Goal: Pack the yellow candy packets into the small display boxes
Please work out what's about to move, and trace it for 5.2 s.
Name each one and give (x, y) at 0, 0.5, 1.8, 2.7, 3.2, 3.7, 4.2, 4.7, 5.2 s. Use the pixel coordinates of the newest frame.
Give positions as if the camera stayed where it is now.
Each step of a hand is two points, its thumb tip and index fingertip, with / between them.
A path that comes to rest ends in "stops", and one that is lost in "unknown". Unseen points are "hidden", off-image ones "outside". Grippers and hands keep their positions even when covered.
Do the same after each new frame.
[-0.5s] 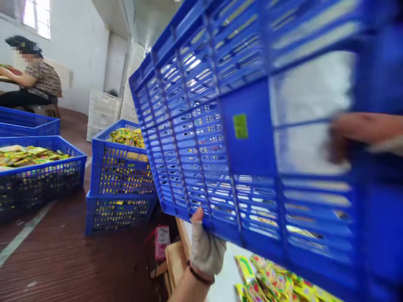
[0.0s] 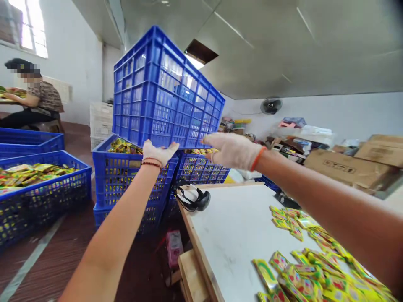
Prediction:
large blue plastic crate: (167, 96) (192, 128) hidden hidden hidden hidden hidden hidden hidden
left hand: (147, 140)/(161, 144) (198, 192)/(203, 195) unknown
right hand: (207, 154)/(204, 148) outside unknown

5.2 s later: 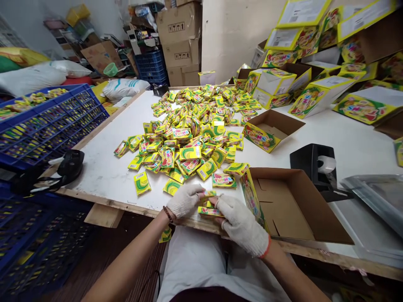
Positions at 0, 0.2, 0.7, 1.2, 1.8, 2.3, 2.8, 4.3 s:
stack of yellow candy packets: (210, 206) (207, 210) (206, 208) (213, 209) (215, 209) (210, 207) (214, 207) (278, 224)
left hand: (206, 194)/(206, 197) (191, 196)/(195, 195) (200, 191)/(200, 198) (227, 183)/(230, 172) (206, 197)/(218, 186) (199, 191)/(207, 188) unknown
right hand: (220, 215)/(209, 195) (215, 218)/(204, 197) (210, 218)/(201, 194) (219, 222)/(214, 204) (224, 223)/(212, 206) (222, 220)/(207, 198) (209, 223)/(218, 183) (272, 222)/(263, 219)

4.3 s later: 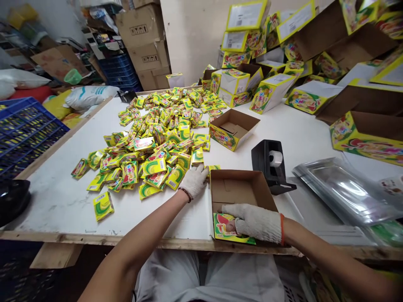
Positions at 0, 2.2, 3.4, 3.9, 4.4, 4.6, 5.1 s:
stack of yellow candy packets: hidden (173, 212) (170, 219) (169, 215) (226, 189) (231, 202) (218, 204)
left hand: (204, 180)/(208, 170) (165, 192)/(168, 205) (158, 192)/(156, 185) (159, 201)/(162, 203) (164, 205)/(170, 199) (220, 224)/(208, 199) (231, 238)/(225, 211)
right hand: (227, 227)/(223, 223) (177, 208)/(169, 206) (180, 231)/(163, 209) (176, 228)/(160, 193) (231, 202)/(212, 173) (230, 203)/(226, 203) (212, 203)/(214, 203)

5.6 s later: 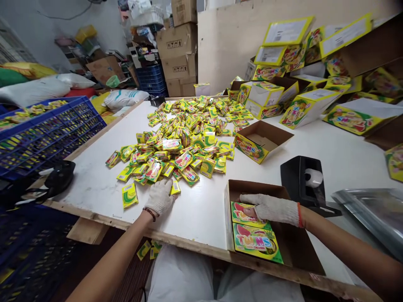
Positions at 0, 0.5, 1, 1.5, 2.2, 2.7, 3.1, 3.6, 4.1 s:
stack of yellow candy packets: (173, 186) (216, 199) (209, 186) (199, 203) (196, 188) (189, 197) (192, 196) (193, 197) (197, 178)
left hand: (175, 193)/(174, 183) (210, 182)/(221, 189) (183, 166)/(183, 161) (187, 178)/(189, 166) (154, 181)/(150, 173) (183, 179)/(185, 183) (187, 182)/(185, 179) (180, 178)/(183, 176) (168, 174)/(176, 172)
right hand: (241, 215)/(236, 208) (215, 194)/(209, 177) (218, 186)/(212, 182) (210, 205)/(202, 200) (194, 193)/(200, 185) (198, 200)/(188, 190) (202, 203)/(190, 183) (201, 208)/(189, 177) (200, 194)/(194, 168)

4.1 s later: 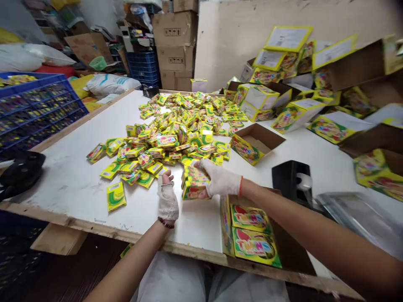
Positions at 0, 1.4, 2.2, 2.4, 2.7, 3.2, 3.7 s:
open yellow cardboard display box: (261, 231) (261, 231) (263, 226) (251, 218) (234, 212) (232, 219) (235, 225)
stack of yellow candy packets: (255, 247) (255, 247) (251, 243) (245, 238) (243, 233) (256, 237) (262, 243)
stack of yellow candy packets: (250, 219) (250, 219) (244, 217) (234, 211) (223, 212) (230, 225) (236, 237)
stack of yellow candy packets: (196, 180) (247, 197) (279, 166) (265, 161) (251, 174) stops
left hand: (164, 175)/(172, 172) (244, 213)/(239, 185) (237, 188)/(243, 188) (216, 184)/(226, 183) (198, 191)/(205, 185) (192, 216)/(201, 207) (193, 236)/(202, 225)
right hand: (199, 198)/(191, 168) (249, 188)/(241, 196) (290, 162)/(279, 161) (271, 157)/(260, 160) (254, 162)/(253, 167) (227, 208)/(225, 201) (231, 245)/(225, 225)

